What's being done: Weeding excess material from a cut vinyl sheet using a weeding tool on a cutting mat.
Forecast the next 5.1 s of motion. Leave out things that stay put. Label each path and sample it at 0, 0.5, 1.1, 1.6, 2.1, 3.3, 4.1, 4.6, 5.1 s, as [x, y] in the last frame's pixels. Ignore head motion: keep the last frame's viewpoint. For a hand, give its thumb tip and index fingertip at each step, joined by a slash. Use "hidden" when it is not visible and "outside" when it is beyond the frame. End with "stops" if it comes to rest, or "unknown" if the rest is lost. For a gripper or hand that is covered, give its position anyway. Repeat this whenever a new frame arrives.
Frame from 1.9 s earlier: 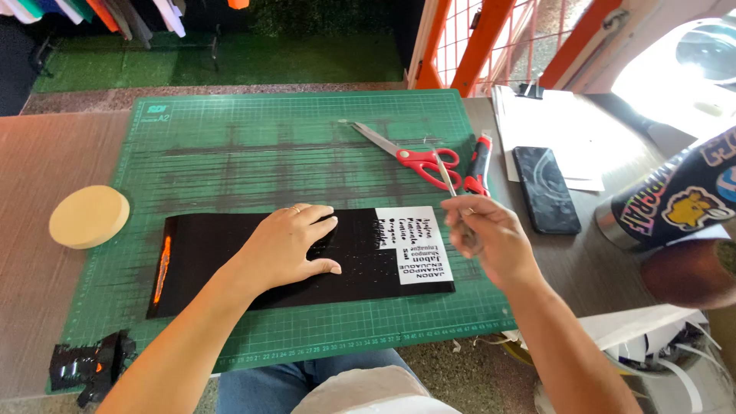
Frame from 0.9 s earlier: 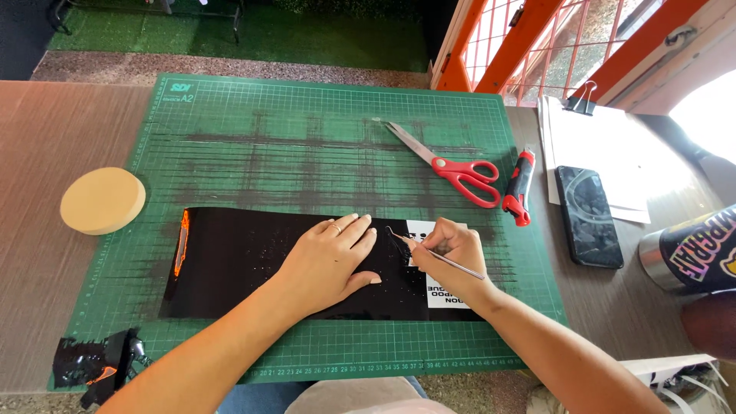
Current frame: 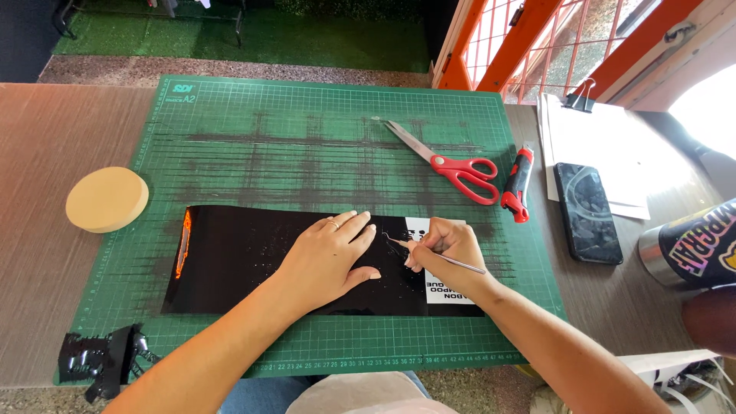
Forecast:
metal weeding tool: [435, 254] [435, 250] [432, 249] [432, 250] [433, 247] [441, 236] [451, 242] [448, 248] [417, 222]
left hand: [376, 273]/[372, 229] [376, 273]/[372, 229] [376, 273]/[372, 230] [373, 275]/[374, 228] [374, 274]/[377, 228] [380, 269]/[377, 225] [379, 268]/[384, 227] [377, 262]/[396, 215] [375, 260]/[387, 203]
right hand: [413, 249]/[424, 255] [414, 242]/[419, 248] [407, 237]/[416, 247] [411, 239]/[420, 244] [410, 238]/[418, 245] [424, 230]/[434, 235] [429, 237]/[438, 242] [424, 240]/[436, 242] [397, 230]/[402, 225]

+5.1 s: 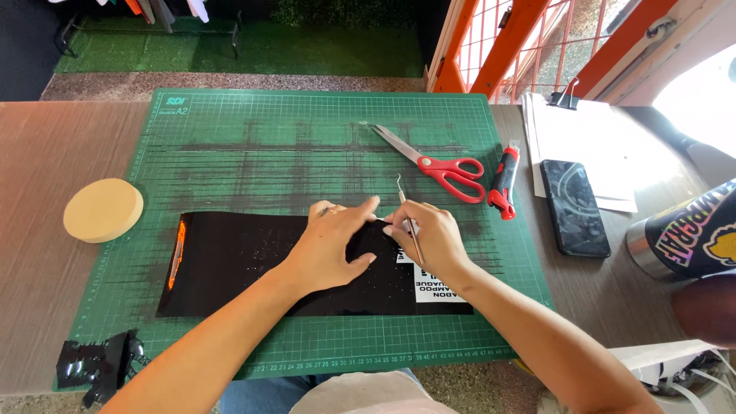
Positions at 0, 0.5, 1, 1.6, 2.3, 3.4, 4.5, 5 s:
metal weeding tool: [409, 221] [413, 216] [423, 224] [459, 216] [457, 211] [455, 227] stops
small black vinyl scrap with letter cutouts: hidden [377, 230] [383, 233] [386, 236] stops
left hand: [369, 260]/[379, 203] [365, 256]/[369, 225] [365, 251]/[381, 235] [370, 251]/[380, 246] [378, 238]/[373, 246] [379, 245]/[377, 251] [374, 239]/[383, 229] [374, 239]/[383, 229]
right hand: [390, 229]/[394, 225] [394, 224]/[394, 219] [417, 225]/[414, 229] [437, 212]/[427, 196] [438, 214]/[433, 212] [434, 230]/[427, 223] [430, 235]/[420, 231] [429, 232]/[419, 229]

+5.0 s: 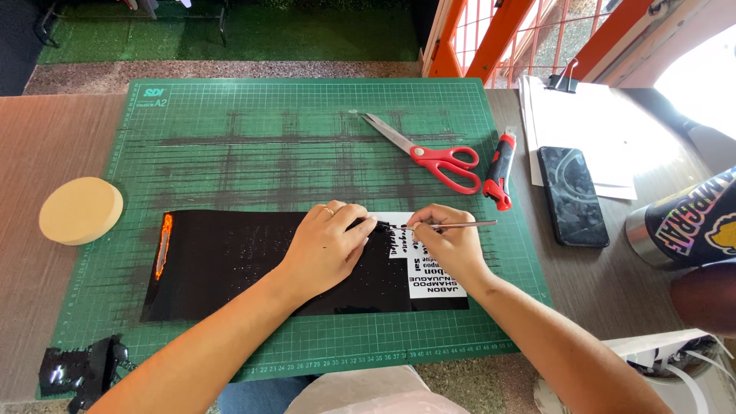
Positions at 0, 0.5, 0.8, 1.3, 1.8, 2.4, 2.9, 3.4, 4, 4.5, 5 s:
left hand: [361, 236]/[371, 225] [364, 232]/[368, 231] [361, 232]/[370, 228] [364, 233]/[365, 238] [366, 235]/[367, 244] [368, 236]/[368, 243] [368, 236]/[368, 243] [368, 235]/[368, 242] [365, 241]/[370, 234] stops

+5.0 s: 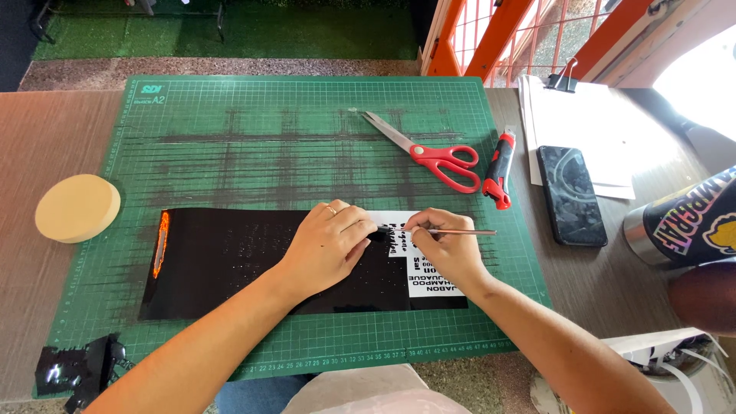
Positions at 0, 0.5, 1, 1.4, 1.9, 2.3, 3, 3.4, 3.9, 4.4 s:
small black vinyl scrap with letter cutouts: [378, 235] [379, 239] [380, 239] [381, 238] [381, 239] [380, 243] [379, 245] [379, 247] [378, 251] [379, 254]
left hand: [365, 239]/[370, 232] [368, 237]/[361, 250] [366, 239]/[362, 252] [368, 240]/[366, 249] [369, 240]/[368, 248] [367, 247]/[366, 255] [365, 251]/[364, 258] [364, 256]/[362, 264] [364, 262]/[359, 272] [361, 267]/[356, 279]

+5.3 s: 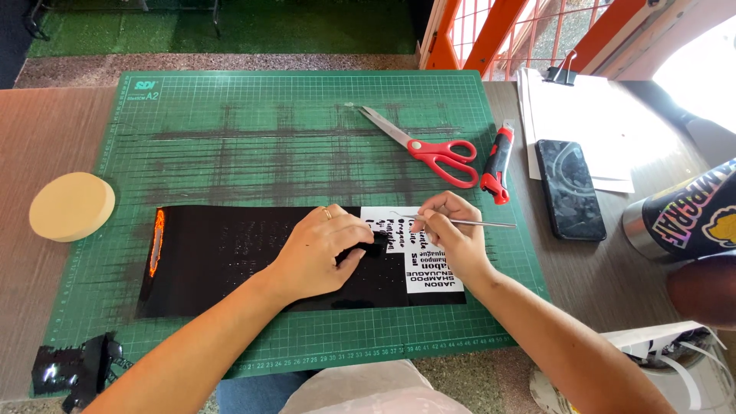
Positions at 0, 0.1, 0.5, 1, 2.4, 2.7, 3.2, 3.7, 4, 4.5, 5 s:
metal weeding tool: [458, 222] [470, 228] [447, 239] [445, 236] [445, 231] [445, 233] [446, 234] [446, 235] [444, 236] [450, 234] [452, 226]
small black vinyl scrap with letter cutouts: [375, 244] [375, 243] [374, 244] [374, 244] [374, 253] [375, 253] [376, 252] [374, 249] [373, 248] [372, 247] [375, 261]
left hand: [362, 247]/[368, 243] [358, 246]/[368, 243] [359, 244]/[367, 244] [359, 243]/[368, 245] [362, 261]/[352, 274] [361, 261]/[353, 272] [364, 262]/[358, 272] [361, 251]/[357, 260] [360, 249]/[360, 257] [359, 246]/[360, 255] [361, 280]/[352, 287]
right hand: [426, 215]/[418, 215] [427, 221]/[424, 218] [413, 243]/[414, 241] [413, 239]/[415, 237] [408, 239]/[408, 236] [410, 239]/[409, 236] [411, 241]/[411, 238] [411, 242]/[411, 238] [410, 242]/[411, 238] [413, 240]/[414, 237] [414, 234]/[416, 230]

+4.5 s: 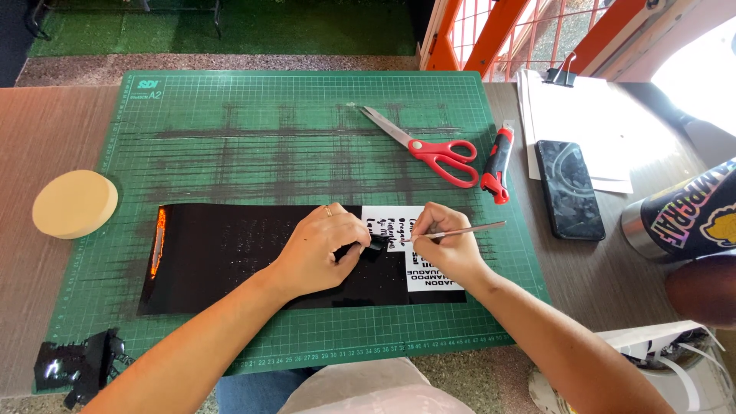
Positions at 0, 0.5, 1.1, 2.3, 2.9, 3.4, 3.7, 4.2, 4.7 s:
metal weeding tool: [451, 232] [453, 224] [455, 222] [458, 222] [502, 252] [537, 312] [549, 325] [543, 326] [486, 371]
small black vinyl scrap with letter cutouts: [374, 244] [376, 258] [361, 229] [330, 209] [396, 233] [428, 290] [429, 295] [427, 301] [395, 338]
left hand: [360, 243]/[361, 252] [363, 277]/[354, 283] [343, 225]/[342, 223] [308, 196]/[298, 196] [342, 270]/[355, 234] [369, 340]/[384, 285] [363, 345]/[379, 290] [370, 344]/[382, 308] [359, 341]/[357, 364]
right hand: [414, 238]/[415, 235] [415, 232]/[417, 228] [417, 228]/[418, 224] [419, 226]/[421, 218] [461, 237]/[454, 228] [492, 299]/[486, 278] [496, 314]/[495, 292] [473, 304]/[494, 293] [428, 335]/[440, 337]

